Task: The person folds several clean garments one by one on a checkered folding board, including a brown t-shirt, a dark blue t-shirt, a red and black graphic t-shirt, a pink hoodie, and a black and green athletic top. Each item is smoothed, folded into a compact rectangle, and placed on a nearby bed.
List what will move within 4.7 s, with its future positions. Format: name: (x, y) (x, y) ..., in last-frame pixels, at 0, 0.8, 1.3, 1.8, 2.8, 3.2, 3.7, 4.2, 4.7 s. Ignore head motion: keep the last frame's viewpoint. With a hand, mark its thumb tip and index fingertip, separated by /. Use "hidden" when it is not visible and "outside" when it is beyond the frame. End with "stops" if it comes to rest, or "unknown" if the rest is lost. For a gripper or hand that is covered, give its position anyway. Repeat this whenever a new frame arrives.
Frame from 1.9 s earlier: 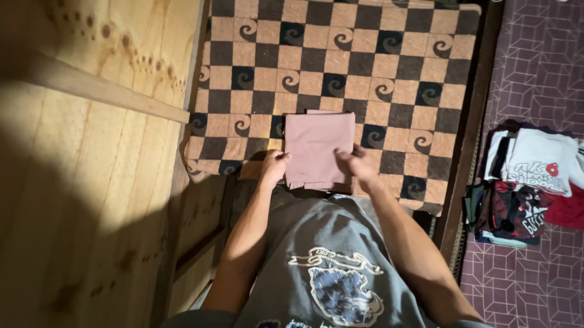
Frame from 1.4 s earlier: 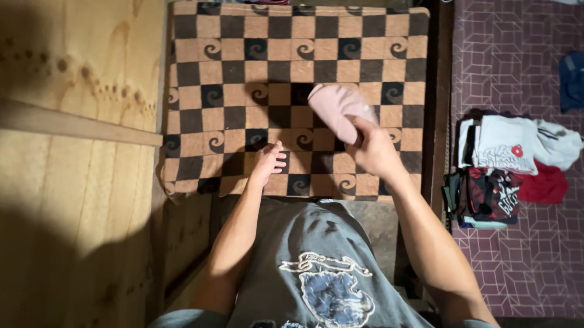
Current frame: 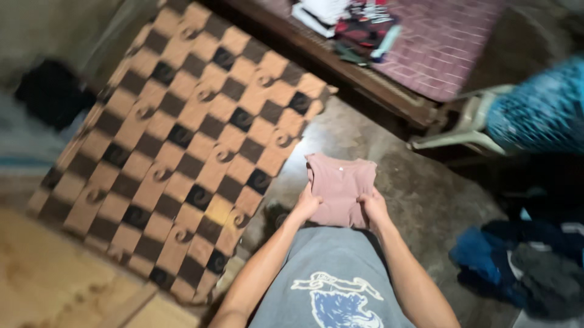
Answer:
folded dusty pink shirt: (339, 190) (419, 168) (447, 134) (460, 112) outside stops
left hand: (321, 198)/(314, 177) (408, 170)/(410, 154) (436, 130)/(432, 114) (460, 111)/(442, 103) (469, 138)/(460, 137) (535, 145)/(520, 139) outside outside outside
right hand: (359, 199)/(358, 184) (449, 183)/(450, 167) (479, 143)/(480, 129) (499, 100)/(492, 93) (515, 109)/(507, 104) (559, 129)/(552, 124) outside outside outside

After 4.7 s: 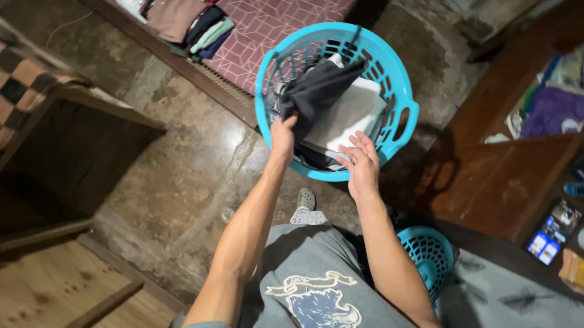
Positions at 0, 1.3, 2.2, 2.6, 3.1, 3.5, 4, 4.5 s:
gray chef jacket with green trim: (315, 94) (116, 267) outside outside outside outside (14, 220) (3, 226)
left hand: (296, 115)/(299, 109) (106, 268)/(99, 261) outside outside outside outside outside outside
right hand: (351, 146)/(356, 130) (126, 243)/(126, 250) outside outside outside (65, 172)/(66, 162) (80, 166)/(88, 155) (78, 159)/(86, 158)

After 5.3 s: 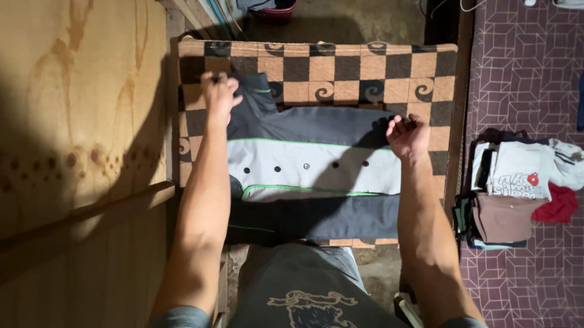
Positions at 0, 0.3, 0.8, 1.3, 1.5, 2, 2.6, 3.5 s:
gray chef jacket with green trim: (315, 171) (318, 152) (325, 156) (321, 174) (324, 175) (311, 162) (314, 166) (315, 173)
left hand: (224, 75)/(218, 73) (230, 57)/(200, 36) (264, 223)/(256, 207) (250, 244)/(247, 242) (242, 256)/(238, 263) (217, 214)/(212, 212) (229, 233)/(222, 231) (237, 217)/(227, 204)
right hand: (413, 116)/(407, 118) (428, 103)/(417, 104) (384, 214)/(389, 206) (383, 249)/(391, 247) (392, 265)/(389, 264) (395, 244)/(388, 241) (414, 242)/(413, 237) (398, 219)/(408, 210)

